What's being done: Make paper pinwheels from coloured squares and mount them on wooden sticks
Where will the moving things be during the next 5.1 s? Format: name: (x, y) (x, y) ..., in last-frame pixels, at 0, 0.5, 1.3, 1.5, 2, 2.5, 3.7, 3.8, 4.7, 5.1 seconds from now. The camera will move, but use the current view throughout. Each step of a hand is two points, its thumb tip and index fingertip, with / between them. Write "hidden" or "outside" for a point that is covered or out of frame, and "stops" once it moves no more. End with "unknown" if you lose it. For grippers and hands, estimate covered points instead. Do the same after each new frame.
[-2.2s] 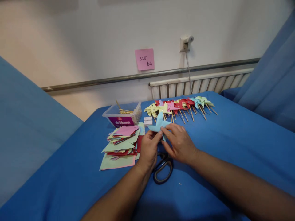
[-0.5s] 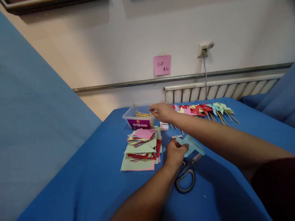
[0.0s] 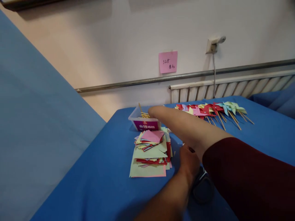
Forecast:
light blue paper pinwheel: (200, 147) (195, 147) (195, 134) (195, 134) stops
wooden stick: hidden hidden (202, 143) (202, 143) (205, 152) (209, 156) stops
left hand: (208, 146)/(204, 148) (207, 148)/(202, 148) (199, 136)/(192, 136) (199, 136)/(192, 136) (197, 137)/(190, 137) (198, 137)/(191, 137) (197, 138)/(190, 137) stops
right hand: (151, 118)/(154, 120) (152, 105)/(151, 102) (202, 140)/(201, 143) (200, 140)/(199, 143) (199, 142)/(197, 146) (200, 143)/(199, 148) (202, 145)/(202, 148) stops

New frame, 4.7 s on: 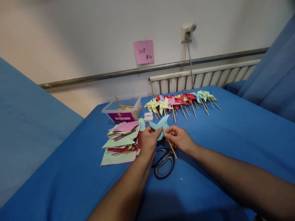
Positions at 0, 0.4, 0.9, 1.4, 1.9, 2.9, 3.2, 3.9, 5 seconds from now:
wooden stick: (170, 144) (171, 143) (171, 140) (171, 129) (169, 153) (169, 137) stops
right hand: (163, 134)/(167, 135) (162, 134)/(167, 135) (165, 130)/(168, 133) (173, 127)/(172, 127) (159, 147)/(164, 146) (165, 132)/(166, 132) stops

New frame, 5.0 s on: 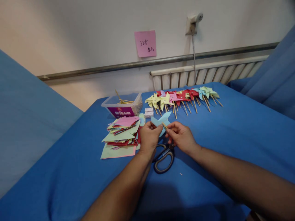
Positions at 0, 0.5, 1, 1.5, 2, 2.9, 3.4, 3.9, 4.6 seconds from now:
right hand: (165, 129)/(166, 130) (168, 130)/(164, 126) (171, 132)/(164, 125) (170, 132)/(163, 124) (171, 132)/(164, 126) (170, 132)/(163, 127) (170, 132)/(163, 126) (169, 132)/(163, 128) (170, 130)/(169, 132)

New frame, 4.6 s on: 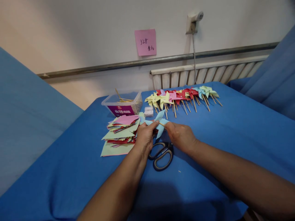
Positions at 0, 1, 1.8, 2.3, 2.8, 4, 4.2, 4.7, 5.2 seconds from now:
light blue paper pinwheel: (159, 122) (165, 116) (163, 119) (161, 122) (161, 123) (162, 123) (161, 122) (161, 125) (164, 123)
wooden stick: hidden hidden (170, 136) (165, 139) (164, 141) (161, 141) (160, 141) (161, 141) (163, 142)
left hand: (161, 121)/(156, 123) (155, 117)/(155, 117) (164, 121)/(160, 119) (162, 121)/(159, 121) (162, 121)/(158, 124) (164, 122)/(159, 124) (163, 121)/(159, 124) (165, 123)/(160, 125) (165, 122)/(163, 123)
right hand: (169, 129)/(168, 130) (170, 120)/(170, 122) (164, 126)/(165, 131) (163, 127)/(166, 122) (161, 132)/(165, 123) (164, 127)/(166, 126) (166, 124)/(167, 125) (167, 122)/(168, 124) (169, 119)/(171, 123)

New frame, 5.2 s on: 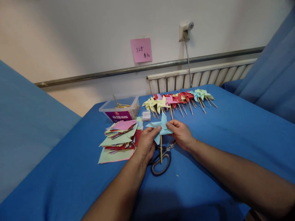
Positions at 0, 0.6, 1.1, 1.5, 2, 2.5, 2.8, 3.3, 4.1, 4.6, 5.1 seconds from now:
light blue paper pinwheel: (161, 128) (163, 129) (163, 128) (164, 129) (165, 125) (166, 124) (167, 120) (168, 120) (164, 126) (157, 126) (158, 126)
wooden stick: (161, 147) (163, 148) (163, 148) (166, 149) (168, 146) (165, 144) (167, 140) (169, 139) (166, 144) (156, 143) (157, 143)
left hand: (163, 127)/(160, 127) (165, 129)/(164, 127) (164, 127)/(161, 130) (157, 122)/(162, 128) (164, 127)/(165, 129) (162, 125)/(166, 129) (169, 133)/(167, 131) (172, 135)/(171, 132) (164, 127)/(163, 130) (159, 125)/(155, 127) (159, 125)/(155, 127)
right hand: (166, 124)/(168, 127) (166, 126)/(169, 130) (164, 129)/(164, 126) (165, 129)/(163, 127) (167, 126)/(164, 124) (168, 124)/(166, 124) (170, 122)/(168, 121) (170, 121)/(169, 121) (166, 127)/(163, 125) (162, 132)/(164, 130) (161, 136)/(163, 129)

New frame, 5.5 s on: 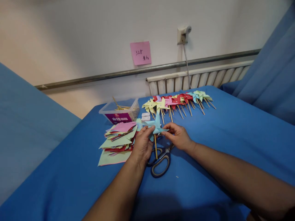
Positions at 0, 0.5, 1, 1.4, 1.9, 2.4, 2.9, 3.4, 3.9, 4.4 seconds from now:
light blue paper pinwheel: (155, 126) (150, 123) (148, 121) (148, 120) (171, 105) (183, 100) (184, 99) (185, 101) stops
wooden stick: (155, 143) (154, 141) (154, 136) (155, 135) (175, 116) (188, 109) (188, 108) (188, 110) (190, 112) (190, 112)
left hand: (157, 126)/(153, 127) (152, 124)/(148, 127) (149, 123)/(146, 125) (149, 122)/(145, 123) (151, 124)/(151, 121) (157, 128)/(157, 125) (160, 129)/(159, 128) (161, 131)/(160, 128) (146, 124)/(144, 123) (166, 137)/(167, 138)
right hand: (162, 133)/(163, 132) (155, 143)/(157, 140) (152, 147)/(157, 143) (155, 143)/(158, 143) (175, 121)/(175, 124) (188, 112)/(188, 115) (189, 112)/(189, 114) (190, 111)/(189, 114) (167, 129)/(166, 132) (165, 140)/(162, 142)

